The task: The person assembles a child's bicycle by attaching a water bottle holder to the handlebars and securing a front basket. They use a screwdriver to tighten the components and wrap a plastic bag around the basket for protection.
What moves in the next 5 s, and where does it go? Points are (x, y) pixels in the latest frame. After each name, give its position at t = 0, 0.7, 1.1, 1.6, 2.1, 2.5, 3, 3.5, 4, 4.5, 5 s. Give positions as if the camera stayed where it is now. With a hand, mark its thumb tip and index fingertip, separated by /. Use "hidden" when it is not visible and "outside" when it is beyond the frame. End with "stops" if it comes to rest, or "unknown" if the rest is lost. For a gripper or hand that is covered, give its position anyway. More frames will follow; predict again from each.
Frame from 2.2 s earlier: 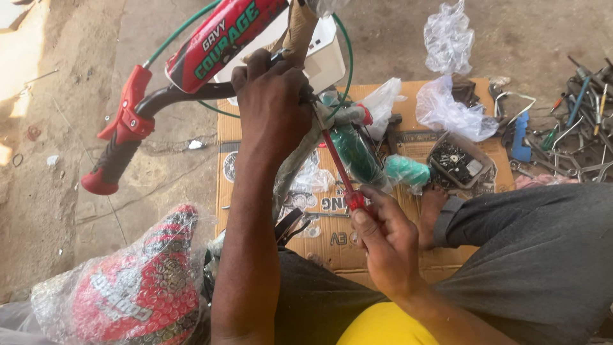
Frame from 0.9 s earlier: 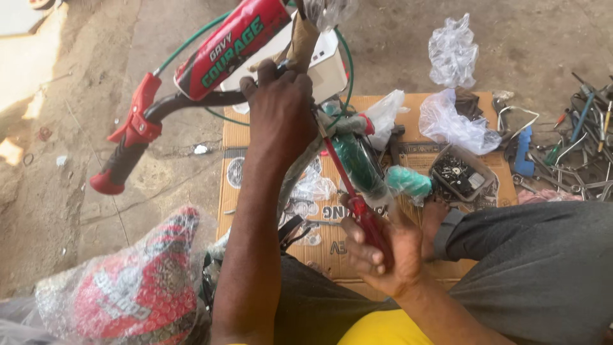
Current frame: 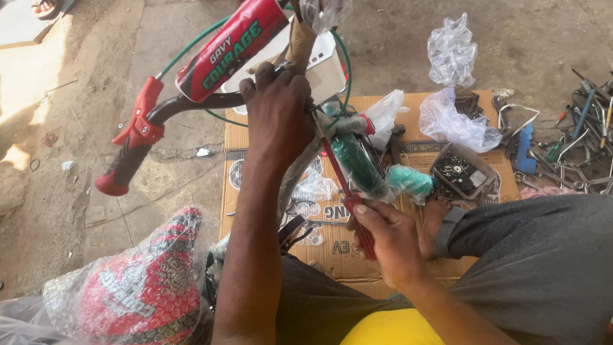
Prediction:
red screwdriver: (348, 195) (350, 197) (360, 193) (352, 196) (353, 196) (369, 192) (352, 198) (358, 197) (367, 191) (351, 197) (356, 194)
right hand: (364, 211)/(354, 207) (365, 222)/(359, 212) (387, 206)/(358, 202) (351, 229)/(361, 199) (376, 221)/(365, 204) (388, 209)/(367, 199) (350, 231)/(361, 199) (363, 233)/(370, 197) (397, 213)/(371, 202) (360, 222)/(361, 193) (362, 219)/(359, 202)

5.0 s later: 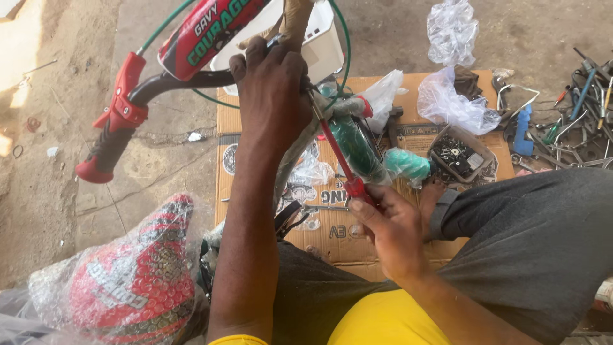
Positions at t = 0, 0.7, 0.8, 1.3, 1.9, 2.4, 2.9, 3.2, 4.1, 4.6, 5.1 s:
red screwdriver: (351, 179) (348, 182) (351, 180) (344, 182) (348, 180) (348, 179) (348, 179) (344, 181) (352, 191) (361, 196) (361, 196)
teal water bottle with black cap: (408, 165) (408, 165) (408, 165) (408, 165) (408, 165) (408, 165) (408, 165) (408, 165) (408, 165) (396, 160) (431, 103)
child's bicycle with white basket: (290, 158) (289, 155) (289, 156) (286, 157) (286, 161) (289, 161) (291, 157) (296, 158) (310, 140) (283, 145) (275, 150)
left hand: (295, 75)/(300, 76) (293, 78)/(299, 77) (293, 79)/(301, 77) (299, 80)/(308, 76) (297, 80)/(303, 75) (297, 78)/(302, 75) (294, 77)/(299, 75) (297, 81)/(298, 72) (294, 92)/(286, 93) (295, 87)/(290, 85) (312, 84)/(298, 66)
right hand: (357, 205)/(354, 187) (368, 203)/(357, 188) (385, 187)/(351, 196) (362, 208)/(353, 186) (357, 200)/(355, 177) (355, 204)/(355, 184) (373, 192)/(351, 187) (347, 207)/(352, 180) (353, 208)/(346, 196) (399, 170)/(399, 147) (418, 97)/(416, 97)

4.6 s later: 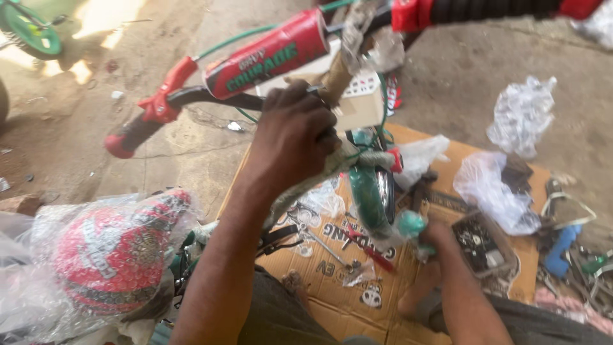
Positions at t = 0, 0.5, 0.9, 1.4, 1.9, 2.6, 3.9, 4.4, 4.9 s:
teal water bottle with black cap: (413, 227) (468, 190) (392, 161) (277, 174) (239, 182) (199, 138) (237, 135) (241, 132) (264, 136)
child's bicycle with white basket: (287, 196) (269, 209) (229, 241) (229, 241) (229, 241) (229, 241) (248, 233) (261, 205) (241, 229)
left hand: (330, 133)/(326, 130) (346, 139)/(336, 121) (368, 180)/(356, 149) (284, 168)/(273, 112) (268, 152)/(273, 125) (250, 142)/(196, 110) (283, 131)/(270, 115) (289, 132)/(281, 118) (297, 130)/(288, 105)
right hand: (414, 235)/(424, 212) (460, 175)/(458, 172) (404, 168)/(405, 139) (387, 143)/(381, 109) (306, 194)/(316, 156) (314, 222)/(312, 210) (289, 120)/(290, 75) (307, 95)/(310, 77) (297, 99)/(288, 85)

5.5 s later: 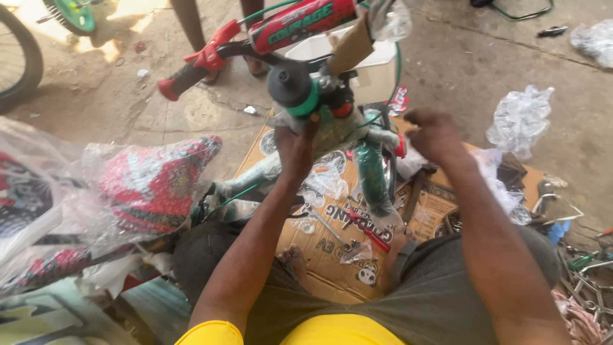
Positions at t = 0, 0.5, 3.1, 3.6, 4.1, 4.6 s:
teal water bottle with black cap: (296, 94) (290, 93) hidden hidden hidden (218, 103)
child's bicycle with white basket: (292, 158) (292, 156) (279, 155) (284, 146) (242, 162) (222, 184)
right hand: (406, 132)/(407, 115) (381, 144)/(386, 133) (389, 196)/(395, 163) (352, 177)/(359, 156) (335, 199)/(336, 171) (318, 208)/(322, 192)

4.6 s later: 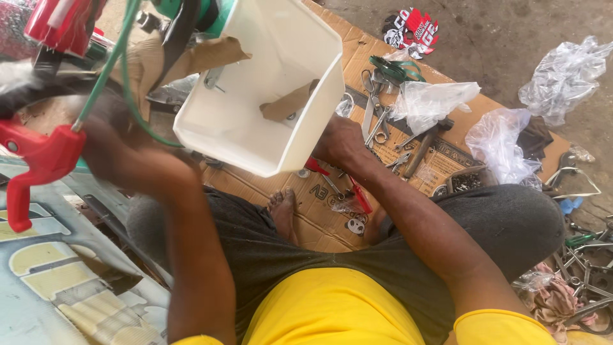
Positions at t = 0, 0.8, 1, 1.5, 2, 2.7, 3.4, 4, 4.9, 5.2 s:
child's bicycle with white basket: (172, 86) (165, 80) (169, 68) (169, 77) (198, 58) (212, 52) (217, 59) (177, 71) (117, 20) (117, 20)
teal plastic basket cover: (96, 157) (96, 157) (96, 157) (96, 157) (96, 157) (93, 160) (60, 153) (182, 130) (261, 94) (285, 120)
left hand: (121, 119)/(109, 103) (346, 148)/(349, 133) (337, 145)/(340, 129) (312, 163)/(303, 148) (127, 126)/(125, 127) (115, 137)/(106, 133) (64, 121)/(64, 119) (186, 129)/(178, 116) (278, 88)/(249, 69) (184, 138)/(169, 140)
right hand: (303, 140)/(310, 122) (338, 139)/(336, 121) (360, 138)/(365, 117) (305, 139)/(293, 125) (288, 118)/(293, 99) (288, 83)/(292, 68) (311, 99)/(315, 87) (307, 125)/(308, 116) (308, 87)/(284, 55) (273, 34)/(265, 32)

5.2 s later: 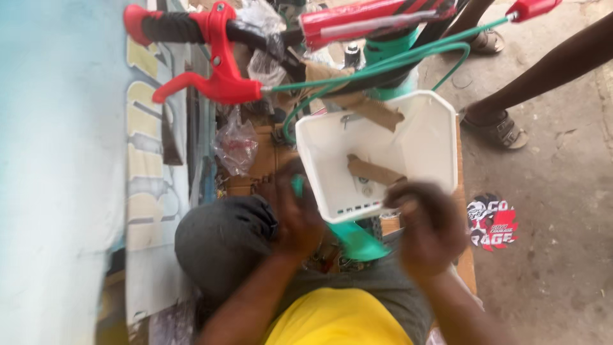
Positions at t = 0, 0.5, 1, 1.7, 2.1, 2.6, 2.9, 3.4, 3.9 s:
child's bicycle with white basket: (335, 81) (335, 81) (335, 81) (337, 99) (335, 80) (341, 89) stops
teal plastic basket cover: (350, 235) (329, 244) (329, 231) (394, 249) (366, 197) (380, 164) (388, 171) (389, 172) (386, 178)
left hand: (281, 175)/(272, 162) (320, 170)/(314, 165) (302, 175)/(299, 165) (274, 136)/(299, 130) (267, 143)/(293, 137) (283, 125)/(299, 116) (307, 132)/(315, 146) (309, 138)/(311, 153) (313, 135)/(318, 151)
right hand: (412, 194)/(409, 183) (339, 254)/(338, 238) (322, 253)/(324, 246) (438, 256)/(410, 234) (389, 189)/(369, 173) (445, 120)/(460, 99) (475, 123)/(472, 105) (476, 123)/(465, 115) (456, 129)/(453, 129)

